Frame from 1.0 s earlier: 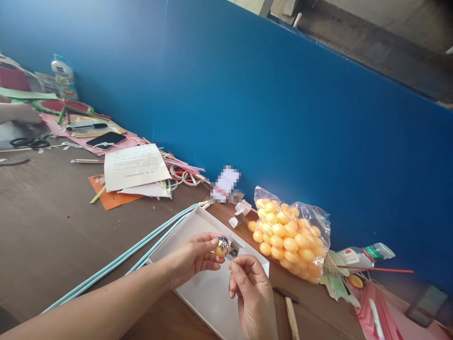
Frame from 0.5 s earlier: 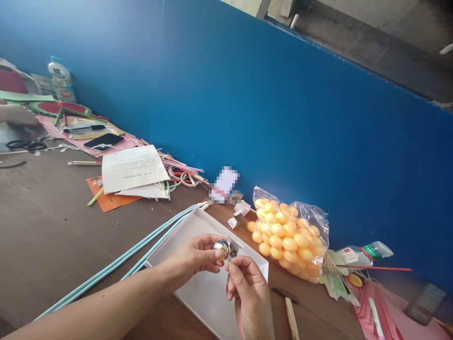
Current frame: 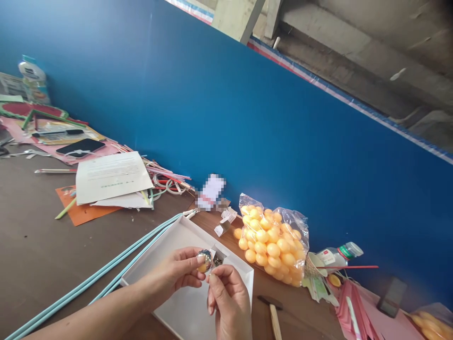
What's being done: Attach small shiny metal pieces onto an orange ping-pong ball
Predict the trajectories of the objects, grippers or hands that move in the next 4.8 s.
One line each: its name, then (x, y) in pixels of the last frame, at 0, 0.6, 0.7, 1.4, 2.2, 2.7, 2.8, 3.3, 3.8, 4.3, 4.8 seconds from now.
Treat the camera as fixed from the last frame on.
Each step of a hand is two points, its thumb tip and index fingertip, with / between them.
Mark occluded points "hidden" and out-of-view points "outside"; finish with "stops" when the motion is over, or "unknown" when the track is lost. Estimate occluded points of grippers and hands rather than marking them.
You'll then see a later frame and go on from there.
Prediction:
left hand: (207, 256)/(213, 258) (209, 261)/(215, 256) (209, 263)/(215, 255) stops

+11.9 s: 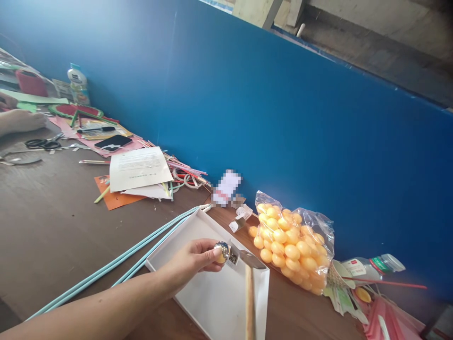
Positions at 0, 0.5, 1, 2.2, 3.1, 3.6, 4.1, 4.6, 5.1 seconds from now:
small shiny thumbtack: hidden hidden hidden hidden (235, 256) (233, 259) (228, 263) (227, 266) (229, 268)
left hand: (222, 248)/(229, 250) (218, 244)/(223, 249) (219, 245)/(223, 249) (220, 242)/(222, 247) (218, 244)/(224, 246) (220, 247)/(226, 245) (219, 249)/(225, 244) (220, 253)/(224, 247) (224, 258)/(229, 249)

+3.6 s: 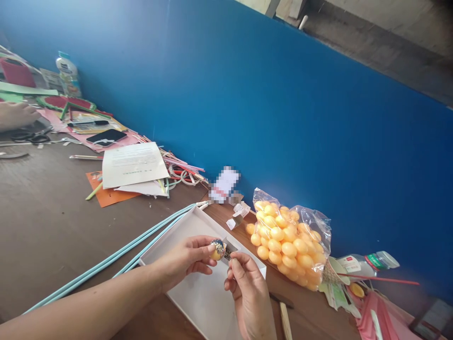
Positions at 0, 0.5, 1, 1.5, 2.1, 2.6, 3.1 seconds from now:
small shiny thumbtack: (229, 257) (224, 262) (223, 264) (225, 266) stops
left hand: (216, 245)/(223, 243) (215, 247)/(221, 242) (216, 251)/(221, 245) (220, 257)/(225, 247) stops
right hand: (236, 260)/(233, 256) (231, 263)/(228, 262) (227, 267)/(225, 267) (229, 269)/(228, 268) stops

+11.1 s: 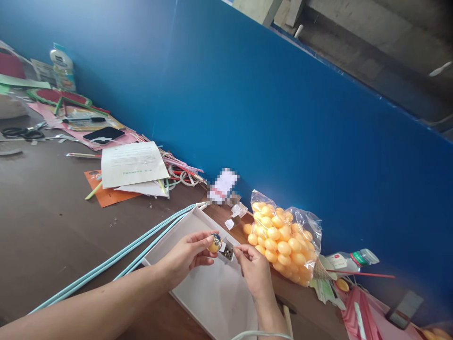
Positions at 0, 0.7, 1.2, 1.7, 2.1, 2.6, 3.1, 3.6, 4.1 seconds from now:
orange ping-pong ball studded with metal tacks: (214, 243) (215, 247) (213, 241) (212, 243) (215, 243) (220, 250) (223, 257) stops
small shiny thumbtack: (233, 248) (204, 281) (204, 281) (195, 286) (225, 262) (240, 261) (233, 264) stops
left hand: (214, 237)/(219, 233) (216, 240)/(221, 238) (212, 236)/(216, 234) (213, 236)/(218, 235) (213, 235)/(221, 236) (217, 243)/(224, 238) (222, 252)/(226, 246) stops
right hand: (237, 247)/(234, 250) (235, 257)/(234, 258) (213, 281)/(208, 282) (206, 287)/(199, 287) (227, 265)/(225, 268) (239, 264)/(233, 268) (230, 267)/(227, 267) stops

